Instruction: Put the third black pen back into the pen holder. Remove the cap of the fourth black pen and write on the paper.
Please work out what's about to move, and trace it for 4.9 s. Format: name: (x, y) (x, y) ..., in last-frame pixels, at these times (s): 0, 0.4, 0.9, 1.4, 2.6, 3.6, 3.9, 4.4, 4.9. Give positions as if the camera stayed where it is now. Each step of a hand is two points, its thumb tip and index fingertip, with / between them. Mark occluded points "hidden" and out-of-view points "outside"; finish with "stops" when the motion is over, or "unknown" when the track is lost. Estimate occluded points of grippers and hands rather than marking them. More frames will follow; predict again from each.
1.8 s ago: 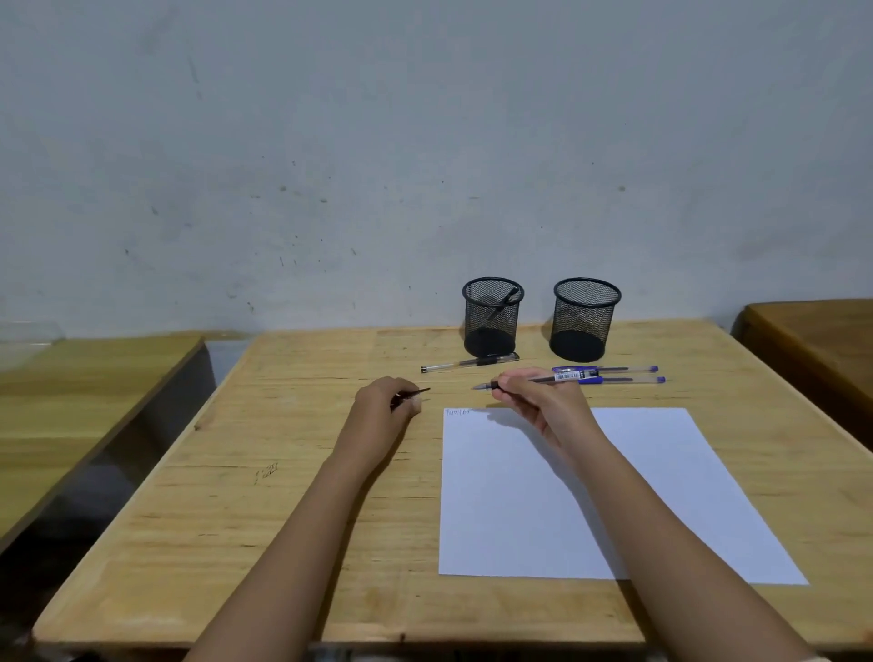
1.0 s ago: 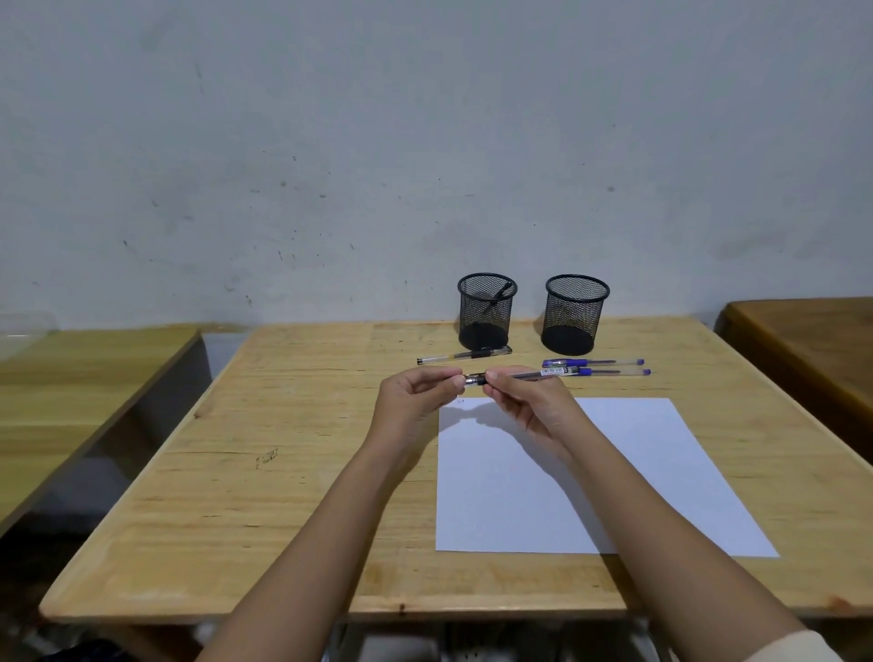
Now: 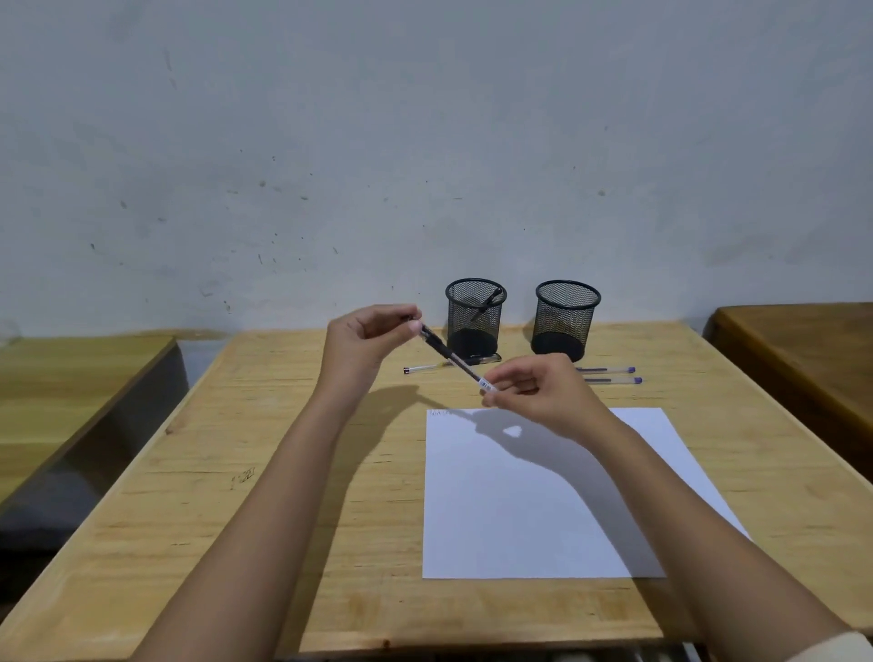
black gel pen: (457, 360) (535, 295) (537, 246) (486, 306) stops
black pen cap: (421, 329) (556, 251) (567, 214) (499, 296) stops
black gel pen: (447, 364) (447, 364) (447, 364) (447, 364) (432, 359) (458, 331) (469, 351) (519, 370) (510, 372)
black pen cap: (490, 359) (490, 359) (490, 359) (490, 359) hidden (402, 340) (409, 368) (368, 387) (401, 393)
left hand: (419, 328)/(419, 310) (449, 261)/(454, 256) (476, 306)/(470, 295) (471, 308)/(463, 290) (397, 404)/(369, 370) (404, 345)/(411, 341) (409, 369)/(416, 373) (365, 390)/(369, 384) (404, 395)/(403, 389)
right hand: (487, 401)/(483, 386) (500, 345)/(508, 328) (510, 265)/(515, 260) (491, 277)/(492, 275) (436, 360)/(429, 357) (440, 339)/(441, 329) (449, 362)/(445, 352) (495, 374)/(490, 368) (471, 373)/(472, 373)

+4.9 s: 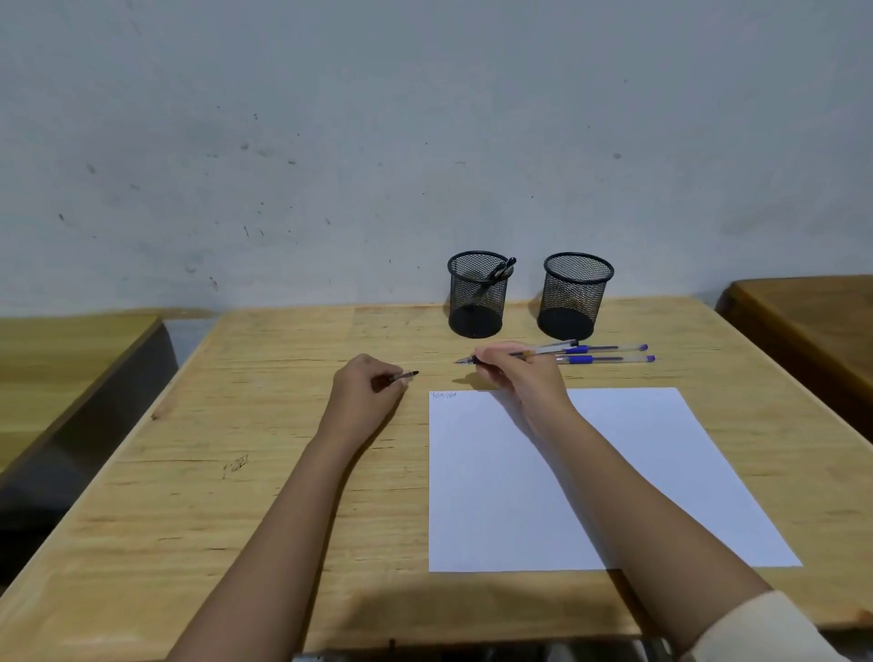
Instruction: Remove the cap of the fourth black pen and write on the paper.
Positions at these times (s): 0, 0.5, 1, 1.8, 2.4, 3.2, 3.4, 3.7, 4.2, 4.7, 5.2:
black gel pen: (518, 352) (517, 351) (498, 352) (496, 353) (499, 354) (502, 353) (531, 361) (526, 345) (560, 349) (546, 350) (552, 335)
black pen cap: (401, 375) (403, 379) (403, 379) (403, 379) (403, 379) (403, 379) (403, 379) (403, 379) (422, 369) (472, 360) (482, 346)
left hand: (404, 377)/(403, 370) (452, 414)/(451, 386) (449, 423)/(441, 379) (450, 424)/(442, 379) (450, 425)/(441, 379) (451, 425)/(443, 379) (450, 425)/(442, 380) (443, 411)/(444, 379) (429, 372)/(430, 374) (486, 372)/(488, 351) (489, 359)/(493, 341)
right hand: (476, 353)/(477, 353) (460, 366)/(481, 359) (459, 379)/(485, 370) (458, 377)/(486, 373) (467, 377)/(491, 369) (471, 379)/(494, 369) (474, 358)/(500, 357) (492, 345)/(486, 335) (521, 346)/(521, 345) (508, 352)/(510, 348) (507, 345)/(507, 336)

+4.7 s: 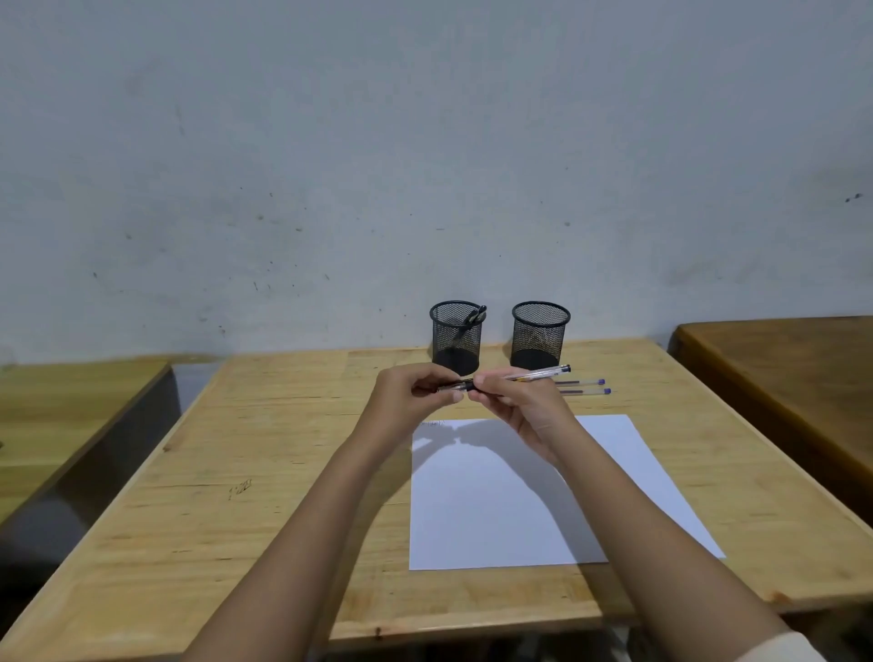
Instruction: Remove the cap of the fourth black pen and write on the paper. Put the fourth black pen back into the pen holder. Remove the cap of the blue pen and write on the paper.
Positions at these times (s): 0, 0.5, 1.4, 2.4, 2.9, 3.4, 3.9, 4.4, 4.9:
black gel pen: (507, 378) (510, 366) (509, 265) (473, 318) stops
black pen cap: (447, 388) (454, 375) (515, 221) (487, 294) stops
blue gel pen: (573, 392) (573, 392) (573, 392) (573, 392) (559, 393) (508, 383) (473, 386) (485, 361) (489, 371)
blue pen cap: (523, 393) (523, 393) (523, 393) (523, 393) (524, 392) (475, 381) (421, 374) (435, 366) (438, 382)
left hand: (459, 398)/(460, 380) (461, 387)/(463, 372) (439, 260)/(438, 252) (468, 321)/(448, 307) (432, 400)/(414, 383) (452, 383)/(447, 375) (412, 374)/(419, 368) (434, 374)/(434, 364) (433, 386)/(435, 376)
right hand: (476, 381)/(477, 378) (474, 374)/(474, 367) (497, 311)/(504, 295) (497, 290)/(493, 286) (558, 396)/(544, 392) (505, 381)/(493, 379) (481, 385)/(478, 380) (473, 365)/(475, 352) (479, 375)/(478, 366)

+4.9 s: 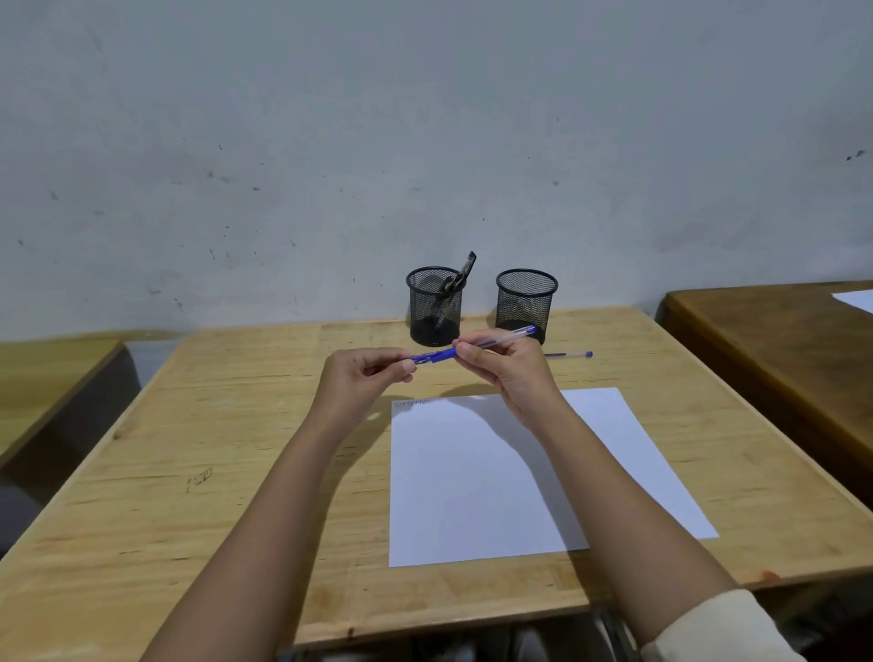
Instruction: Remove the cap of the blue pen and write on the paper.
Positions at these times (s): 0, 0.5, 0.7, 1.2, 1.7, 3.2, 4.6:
blue gel pen: (472, 347) (542, 330) (514, 350) (478, 358) (476, 360) (464, 358) (479, 362)
blue pen cap: (416, 360) (341, 382) (367, 397) (371, 385) stops
left hand: (410, 365)/(413, 354) (332, 392)/(334, 385) (360, 397)/(364, 391) (365, 380)/(357, 370) (409, 426)/(405, 391) (418, 433)/(404, 390) (417, 434)/(404, 391)
right hand: (460, 352)/(459, 342) (526, 330)/(528, 323) (499, 351)/(500, 341) (452, 356)/(449, 352) (431, 369)/(443, 362) (434, 390)/(458, 378) (448, 363)/(446, 353)

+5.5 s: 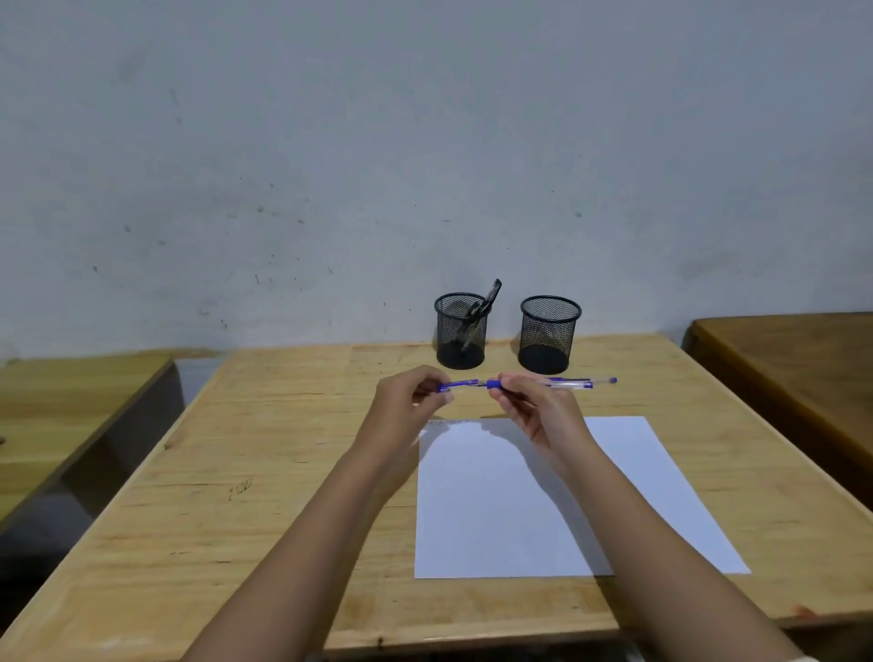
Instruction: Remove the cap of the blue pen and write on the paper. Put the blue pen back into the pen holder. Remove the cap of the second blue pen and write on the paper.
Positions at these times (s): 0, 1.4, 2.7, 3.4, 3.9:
blue gel pen: (531, 384) (536, 376) (560, 321) stops
blue pen cap: (453, 386) (502, 333) (579, 307) stops
blue gel pen: (591, 381) (591, 381) (591, 381) (560, 378) (567, 350)
blue pen cap: (531, 381) (531, 381) (531, 381) (525, 378) (512, 350)
left hand: (449, 396)/(454, 389) (500, 335)/(504, 312) (556, 327)/(517, 295) (540, 381)/(519, 378) (521, 357)/(529, 348)
right hand: (502, 382)/(499, 379) (540, 405)/(536, 391) (586, 322)/(591, 304) (577, 376)/(568, 372) (590, 351)/(593, 342)

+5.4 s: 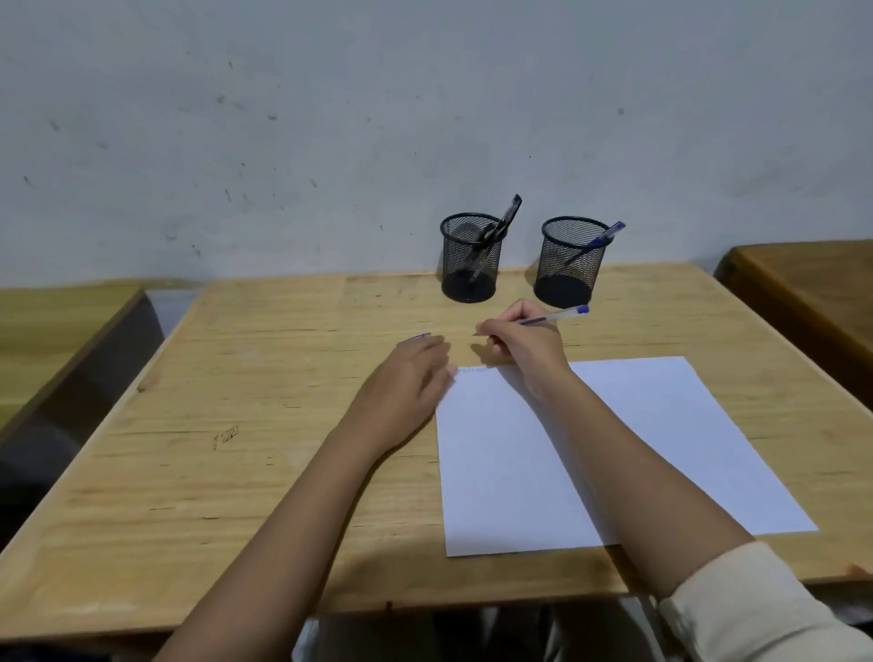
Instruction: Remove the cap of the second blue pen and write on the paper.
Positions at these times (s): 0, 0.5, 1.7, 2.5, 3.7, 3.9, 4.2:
blue gel pen: (535, 321) (534, 327) (532, 326) (551, 329) (566, 321) (571, 315) (581, 310)
blue pen cap: (416, 337) (412, 342) (412, 342) (412, 342) (457, 323) (479, 320) (486, 311)
left hand: (453, 362)/(450, 342) (474, 406)/(462, 355) (474, 402)/(461, 354) (473, 405)/(462, 356) (453, 336)/(459, 328) (476, 334)/(480, 319) (485, 321)/(487, 307)
right hand: (476, 330)/(502, 328) (493, 355)/(521, 346) (493, 349)/(523, 347) (502, 342)/(530, 342) (523, 317)/(522, 317) (526, 311)/(527, 314) (534, 305)/(534, 305)

